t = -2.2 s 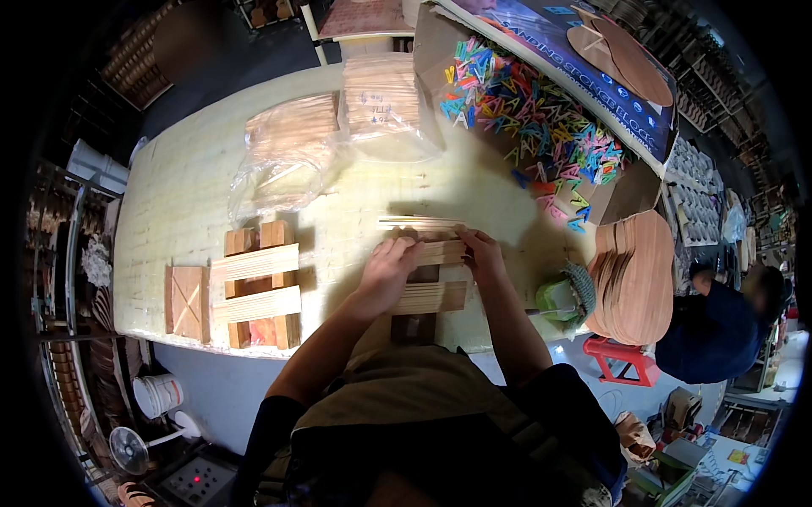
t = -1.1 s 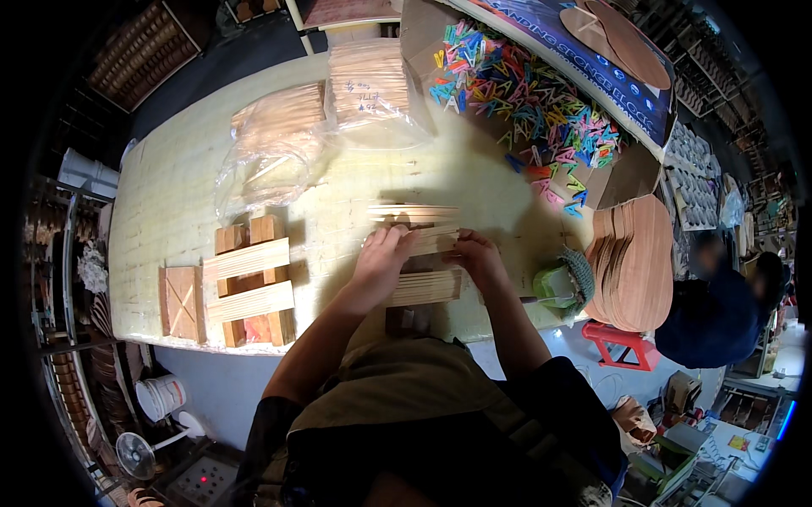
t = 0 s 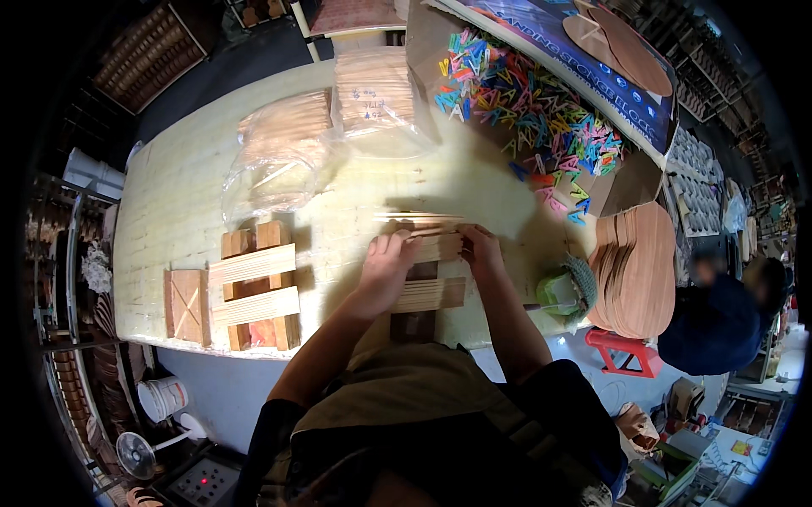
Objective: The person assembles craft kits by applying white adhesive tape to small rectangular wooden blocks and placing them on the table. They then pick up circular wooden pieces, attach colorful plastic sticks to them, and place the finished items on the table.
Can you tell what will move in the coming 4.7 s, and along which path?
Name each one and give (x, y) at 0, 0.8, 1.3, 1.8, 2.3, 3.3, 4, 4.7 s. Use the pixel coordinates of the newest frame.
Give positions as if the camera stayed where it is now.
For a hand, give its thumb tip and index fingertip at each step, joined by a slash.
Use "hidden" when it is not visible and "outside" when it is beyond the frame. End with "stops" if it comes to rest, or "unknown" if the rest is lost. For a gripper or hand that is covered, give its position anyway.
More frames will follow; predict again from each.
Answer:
bundle of pale wooden strips: (256, 307) (256, 307) (256, 307) (256, 307) (266, 304) (269, 298) (457, 299) (499, 315)
few thin wooden sticks: (419, 217) (411, 154) (401, 162) stops
toothbrush for glue: (546, 307) hidden hidden hidden hidden (535, 298) (566, 311) (567, 313)
left hand: (405, 261)/(419, 238) (408, 263)/(417, 236) (359, 220)/(351, 203) (329, 227)/(331, 211) (257, 317)/(252, 290) (255, 310)/(255, 285) (441, 289)/(458, 289) (495, 291)/(510, 308)
right hand: (462, 227)/(459, 228) (447, 170)/(460, 159) (479, 208)/(477, 193) (500, 208)/(489, 187) (502, 238)/(494, 204) (529, 288)/(530, 291) (571, 315)/(577, 312) (570, 317)/(566, 319)

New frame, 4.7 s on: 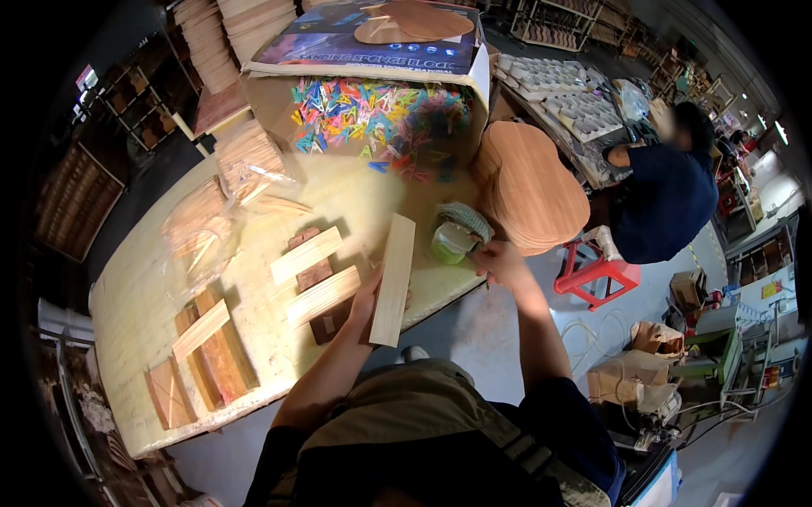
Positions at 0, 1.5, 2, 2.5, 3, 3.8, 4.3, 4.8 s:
bundle of pale wooden strips: (393, 280) (380, 294) (386, 287) (379, 288) (373, 296) (344, 277) (364, 291) (366, 292)
toothbrush for glue: (467, 253) (469, 244) (425, 290) (412, 293) (433, 219) (373, 327) (442, 228) (462, 245)
left hand: (381, 263)/(404, 271) (374, 279)/(398, 282) (378, 268)/(407, 275) (372, 273)/(405, 275) (366, 283)/(397, 284) (333, 263)/(364, 259) (354, 279)/(387, 285) (362, 277)/(385, 282)
right hand: (475, 257)/(476, 262) (475, 249)/(483, 252) (446, 296)/(446, 286) (449, 283)/(446, 274) (451, 243)/(452, 233) (410, 316)/(405, 309) (458, 256)/(458, 250) (472, 251)/(477, 248)

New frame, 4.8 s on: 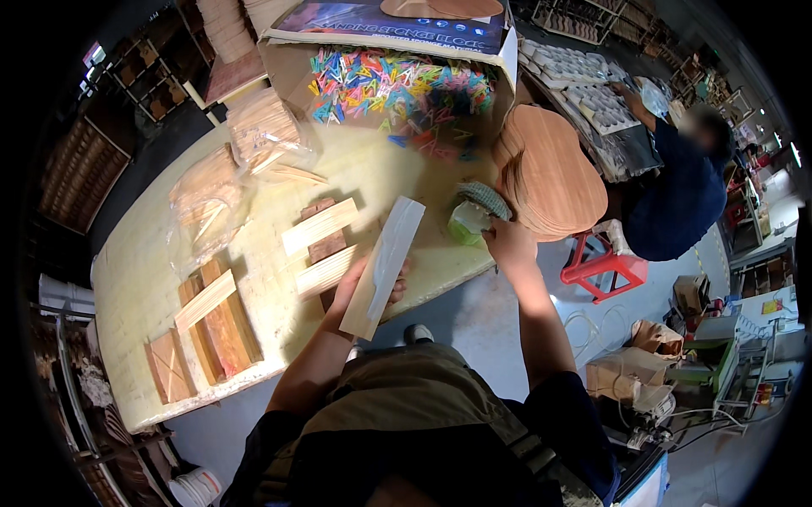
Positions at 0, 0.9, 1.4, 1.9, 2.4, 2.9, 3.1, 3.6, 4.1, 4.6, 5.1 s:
bundle of pale wooden strips: (383, 267) (356, 251) (360, 254) (358, 256) (354, 262) (358, 271) (359, 270) (343, 269) (346, 272) (319, 265) (230, 285)
toothbrush for glue: (478, 226) (385, 326) (393, 260) (383, 270) (400, 248) (429, 194) (402, 266) (367, 308) (400, 246) (340, 323) (392, 243)
left hand: (378, 252)/(402, 258) (351, 229)/(380, 226) (349, 236)/(383, 235) (345, 234)/(378, 234) (339, 241)/(376, 243) (344, 249)/(381, 253) (345, 250)/(382, 252) (330, 250)/(369, 254) (331, 259)/(370, 262) (306, 247)/(345, 243) (219, 284)/(241, 259)
right hand: (488, 232)/(493, 229) (427, 309)/(424, 303) (418, 283)/(415, 273) (409, 283)/(404, 270) (417, 266)/(416, 253) (445, 229)/(445, 219) (430, 263)/(428, 253) (401, 299)/(394, 291) (414, 251)/(412, 240) (376, 312)/(369, 306) (409, 272)/(406, 260)

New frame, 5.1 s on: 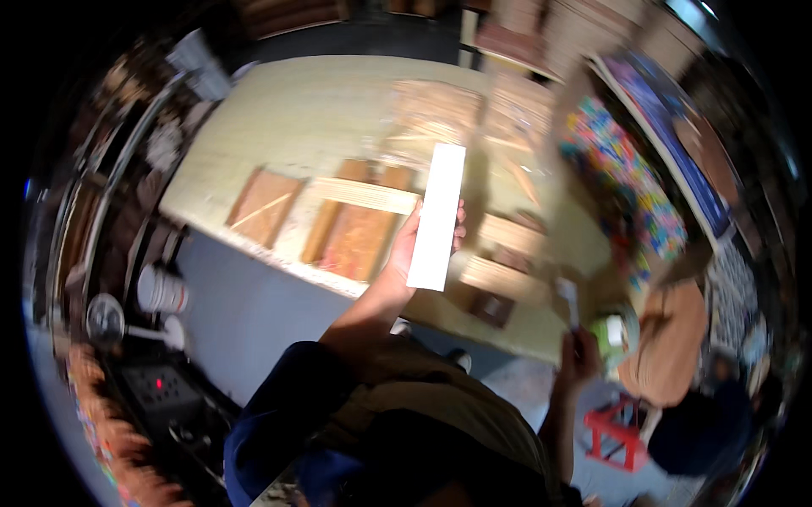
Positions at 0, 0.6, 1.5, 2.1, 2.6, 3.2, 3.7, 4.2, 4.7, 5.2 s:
bundle of pale wooden strips: (436, 217) (275, 196) (259, 180) (277, 188) stops
bundle of pale wooden strips: (364, 195) (364, 195) (364, 195) (379, 198) (474, 243) (562, 319) (577, 330) (568, 320) (563, 322) (557, 314)
toothbrush for glue: (572, 308) (559, 292) (550, 295) (601, 342) (613, 345) (611, 349) (629, 336) (590, 341) (630, 318) (600, 332)
left hand: (420, 202)/(458, 205) (262, 200)/(274, 190) (297, 186)/(283, 173) (361, 205)/(372, 189) (459, 243)/(471, 238) (568, 299)/(574, 327) (584, 310)/(590, 341) (570, 303)/(581, 330) (562, 307)/(573, 329) (559, 296)/(569, 321)
right hand: (564, 337)/(570, 328) (551, 324)/(553, 314) (539, 326)/(546, 315) (588, 363)/(589, 358) (611, 356)/(615, 354) (611, 363)/(610, 359) (617, 368)/(624, 360) (602, 362)/(607, 354) (616, 348)/(622, 341) (600, 360)/(607, 350)

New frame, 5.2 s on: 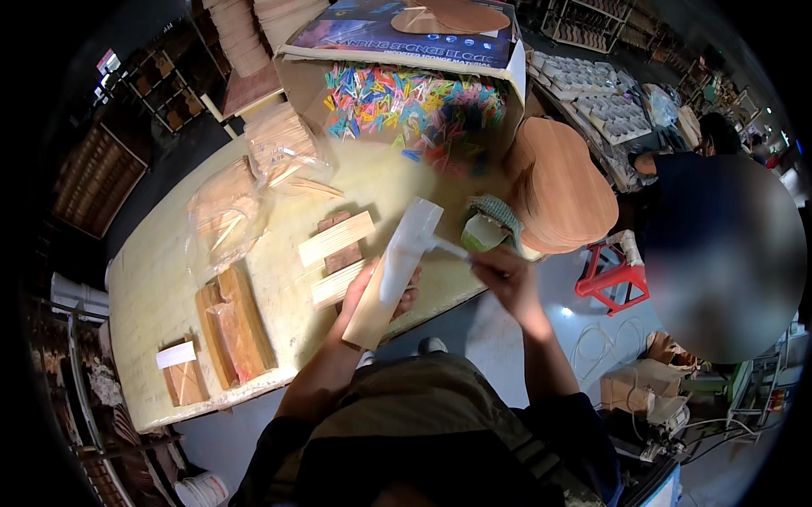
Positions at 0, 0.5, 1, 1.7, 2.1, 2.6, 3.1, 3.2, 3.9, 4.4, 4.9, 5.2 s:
bundle of pale wooden strips: (393, 273) (396, 271) (401, 278) (394, 270) (380, 265) (379, 268) (375, 263) (369, 260) (363, 261) (365, 263) (374, 273) (357, 270)
toothbrush for glue: (453, 248) (435, 283) (477, 208) (430, 257) (448, 231) (494, 238) (408, 295) (386, 329) (378, 328) (394, 273) (419, 210) (384, 308)
left hand: (380, 259)/(414, 267) (383, 256)/(418, 264) (389, 266)/(421, 269) (380, 257)/(410, 258) (369, 250)/(401, 246) (369, 252)/(397, 251) (363, 247)/(399, 245) (359, 244)/(396, 242) (355, 244)/(380, 240) (355, 243)/(380, 242) (358, 253)/(390, 256) (345, 252)/(377, 253)
right hand: (478, 269)/(475, 255) (465, 284)/(460, 271) (490, 243)/(491, 231) (457, 275)/(452, 261) (470, 257)/(468, 245) (505, 245)/(510, 242) (440, 309)/(432, 297) (433, 322)/(423, 312) (422, 316)/(414, 306) (418, 296)/(413, 286) (438, 242)/(434, 231) (411, 304)/(404, 297)

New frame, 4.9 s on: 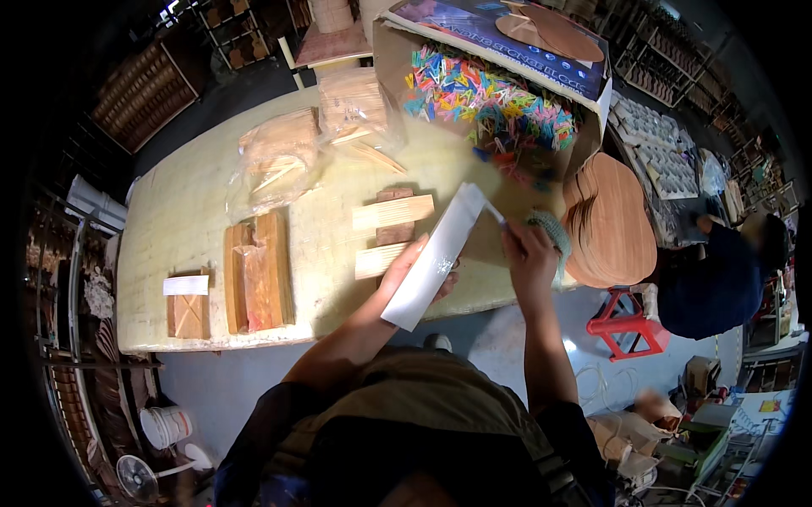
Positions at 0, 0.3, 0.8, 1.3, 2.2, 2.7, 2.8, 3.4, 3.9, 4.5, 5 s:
bundle of pale wooden strips: (434, 256) (417, 249) (414, 255) (411, 262) (235, 269) (186, 315) stops
bundle of pale wooden strips: (382, 260) (382, 260) (382, 260) (382, 260) (382, 260) (382, 260) (382, 260) (382, 260) (396, 255) (409, 254) (418, 249)
toothbrush for glue: (491, 209) (434, 293) (489, 221) (492, 204) (454, 247) (436, 235) (434, 240) (442, 247) (509, 256) (552, 273) (542, 260)
left hand: (423, 233)/(453, 244) (408, 228)/(440, 238) (402, 237)/(438, 241) (401, 247)/(435, 258) (227, 272)/(246, 248) (184, 325)/(190, 311) (186, 321)/(190, 311) (180, 321)/(176, 321) (398, 270)/(399, 239) (399, 273)/(398, 247) (410, 246)/(415, 244)
right hand: (500, 244)/(500, 232) (461, 296)/(457, 287) (498, 257)/(498, 246) (506, 235)/(510, 220) (465, 280)/(462, 266) (448, 272)/(451, 257) (445, 276)/(448, 261) (450, 287)/(452, 270) (504, 289)/(507, 277) (551, 300)/(555, 293) (548, 267)/(550, 263)

